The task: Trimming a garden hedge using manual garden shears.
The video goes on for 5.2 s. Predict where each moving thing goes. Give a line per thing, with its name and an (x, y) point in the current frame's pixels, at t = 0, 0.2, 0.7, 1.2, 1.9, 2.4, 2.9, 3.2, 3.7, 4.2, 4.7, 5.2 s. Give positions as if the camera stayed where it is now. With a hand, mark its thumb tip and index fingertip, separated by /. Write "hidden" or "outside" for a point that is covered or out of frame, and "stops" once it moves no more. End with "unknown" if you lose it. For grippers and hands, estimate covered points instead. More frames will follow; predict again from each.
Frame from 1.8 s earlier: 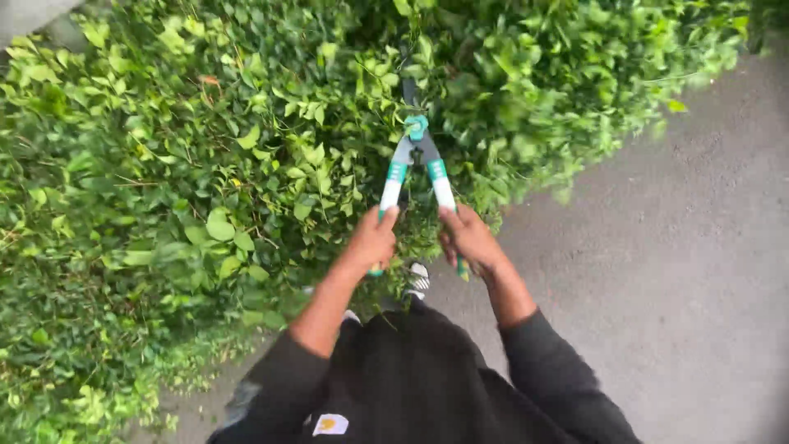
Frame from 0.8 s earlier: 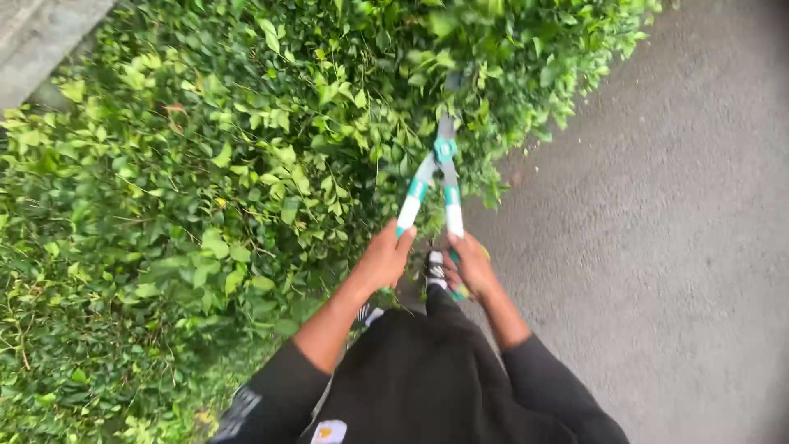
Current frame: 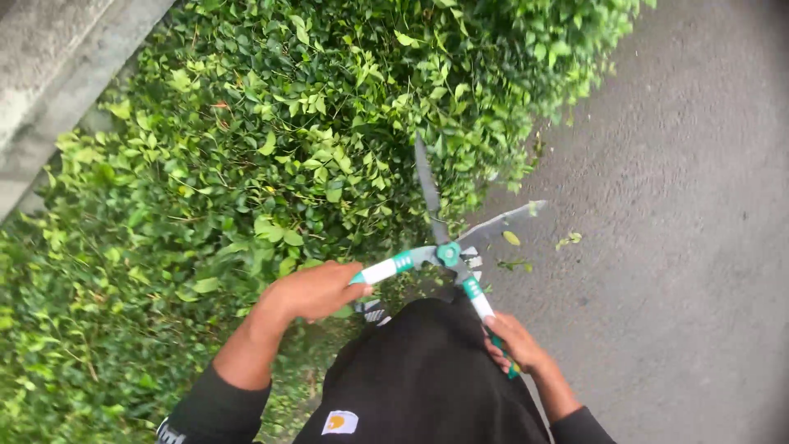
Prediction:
hedge shears with teal and white handles: (449, 254) (423, 225) (428, 148) (424, 165) (424, 113) (432, 90) (418, 87) (424, 106) (450, 80) (442, 127) (456, 74) (483, 67)
left hand: (371, 295)/(358, 295) (356, 272)/(344, 268) (385, 216)/(373, 214) (362, 228)/(351, 236) (378, 173)/(370, 174) (374, 166)/(364, 173) (366, 150)/(357, 160) (359, 161)/(362, 164) (398, 125)/(394, 133) (350, 152)/(341, 162) (400, 130)/(391, 139) (406, 120)/(401, 122)
right hand: (488, 318)/(491, 335) (452, 291)/(448, 306) (421, 222)/(418, 236) (444, 243)/(440, 257) (430, 193)/(425, 209) (431, 185)/(426, 197) (419, 185)/(410, 195) (449, 176)/(439, 187) (455, 162)/(445, 169) (477, 210)/(476, 223) (448, 154)/(438, 165) (488, 165)/(480, 174)

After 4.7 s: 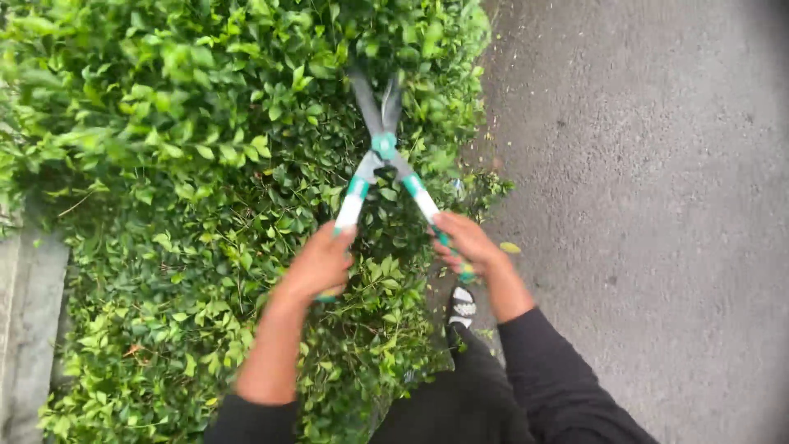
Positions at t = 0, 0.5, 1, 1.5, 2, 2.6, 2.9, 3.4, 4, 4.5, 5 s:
hedge shears with teal and white handles: (383, 146) (402, 128) (403, 190) (408, 182) (400, 160) (404, 209) (387, 138) (411, 172) (404, 180) (419, 80) (415, 83)
left hand: (361, 223)/(359, 232) (359, 217)/(358, 216) (335, 250)/(324, 262) (370, 269)/(369, 265) (365, 228)/(366, 234) (335, 267)/(336, 269) (359, 217)/(359, 222) (353, 234)/(355, 236) (320, 224)/(311, 235) (387, 147)/(382, 157) (390, 149)/(387, 173)
right hand: (418, 215)/(415, 228) (460, 203)/(458, 215) (463, 250)/(467, 262) (452, 248)/(450, 259) (443, 241)/(437, 240) (458, 266)/(461, 278) (427, 220)/(426, 232) (466, 226)/(468, 236) (459, 249)/(462, 264) (466, 156)/(459, 165) (463, 158)/(456, 169)

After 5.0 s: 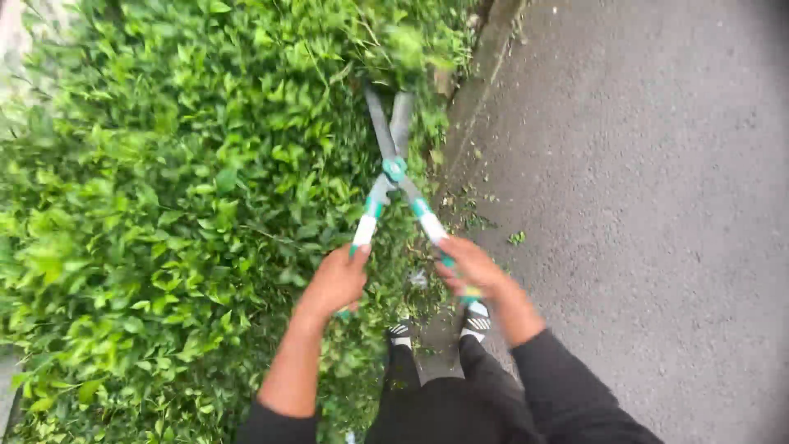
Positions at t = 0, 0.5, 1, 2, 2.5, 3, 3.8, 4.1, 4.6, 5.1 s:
hedge shears with teal and white handles: (394, 168) (399, 219) (404, 201) (475, 282) (466, 322) (364, 330) (264, 370) (257, 374) (255, 365) (268, 362)
left hand: (367, 234)/(364, 254) (342, 297)/(340, 307) (359, 261)/(349, 278) (439, 364)/(433, 367) (476, 423)/(478, 419) (404, 395)/(407, 388) (340, 377)/(361, 354) (338, 370)/(358, 347) (333, 358)/(361, 343) (335, 371)/(345, 349)
right hand: (441, 242)/(433, 251) (467, 269)/(470, 283) (468, 248)/(472, 265) (562, 297)/(573, 306) (563, 288)/(583, 279) (420, 288)/(434, 278) (335, 337)/(350, 322) (329, 343)/(341, 328) (306, 346)/(321, 327) (325, 335)/(341, 324)

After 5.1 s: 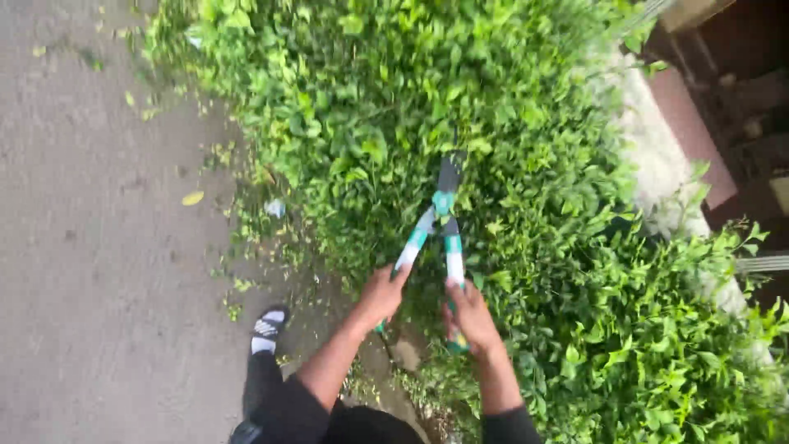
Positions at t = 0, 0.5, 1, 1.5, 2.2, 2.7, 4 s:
hedge shears with teal and white handles: (443, 202) (435, 180) (420, 186) (404, 155) (355, 156) (345, 159) (355, 90)
left hand: (405, 252)/(404, 258) (415, 253)/(412, 267) (383, 252)/(386, 257) (389, 219)/(390, 240) (325, 236)/(320, 240) (293, 202)/(289, 205) (312, 176)/(311, 176)
right hand: (452, 272)/(449, 284) (446, 254)/(446, 268) (457, 265)/(459, 273) (442, 218)/(446, 219) (374, 224)/(375, 236) (385, 226)/(383, 242) (352, 166)/(352, 182)

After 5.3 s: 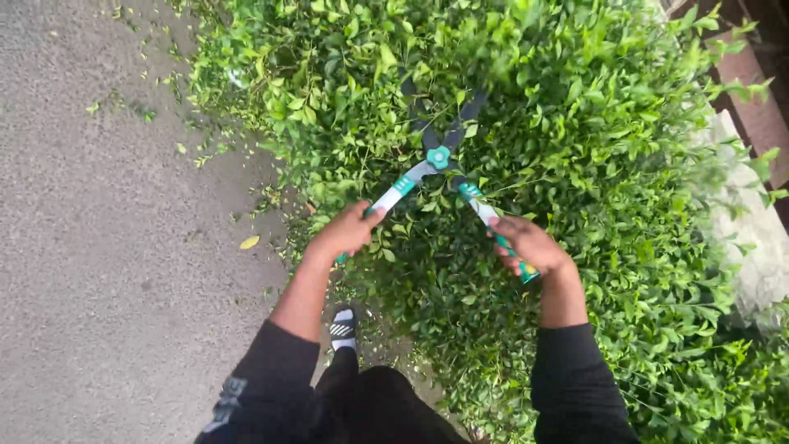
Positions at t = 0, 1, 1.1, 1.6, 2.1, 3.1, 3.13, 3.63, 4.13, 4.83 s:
hedge shears with teal and white handles: (438, 158) (465, 217) (441, 194) (287, 261) (387, 239) (276, 182) (274, 180) (280, 170) (280, 197) (286, 151)
left hand: (384, 208)/(372, 205) (414, 268)/(414, 272) (402, 255)/(405, 264) (289, 315)/(296, 334) (345, 282)/(333, 284) (240, 241)/(237, 239) (239, 240)/(236, 238) (251, 233)/(245, 234) (219, 244)/(216, 243) (189, 214)/(190, 220)
right hand: (494, 222)/(493, 235) (509, 290)/(507, 296) (470, 266)/(475, 271) (336, 307)/(342, 299) (418, 306)/(417, 304) (319, 246)/(325, 240) (318, 244)/(324, 237) (331, 231)/(332, 219) unknown

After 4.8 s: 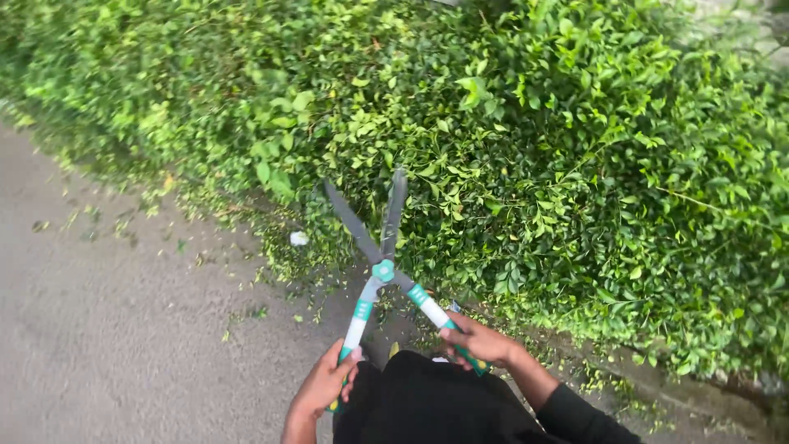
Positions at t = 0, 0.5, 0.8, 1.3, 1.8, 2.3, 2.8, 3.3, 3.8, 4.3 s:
hedge shears with teal and white handles: (383, 270) (455, 212) (465, 194) (459, 160) (466, 130) (434, 165) (476, 132) (480, 130) (465, 174) (484, 259)
left hand: (357, 356)/(357, 358) (385, 242)/(381, 249) (396, 214)/(390, 222) (397, 204)/(394, 213) (411, 185)/(409, 195) (360, 170)/(351, 179) (415, 165)/(414, 177) (430, 145)/(426, 158) (385, 172)/(382, 180) (401, 219)/(391, 221)
right hand: (441, 335)/(437, 332) (485, 286)/(477, 288) (496, 255)/(487, 263) (443, 234)/(436, 240) (446, 204)/(440, 208) (457, 238)/(449, 241) (478, 201)/(468, 207) (487, 183)/(476, 185) (497, 252)/(488, 254) (492, 361)/(479, 365)

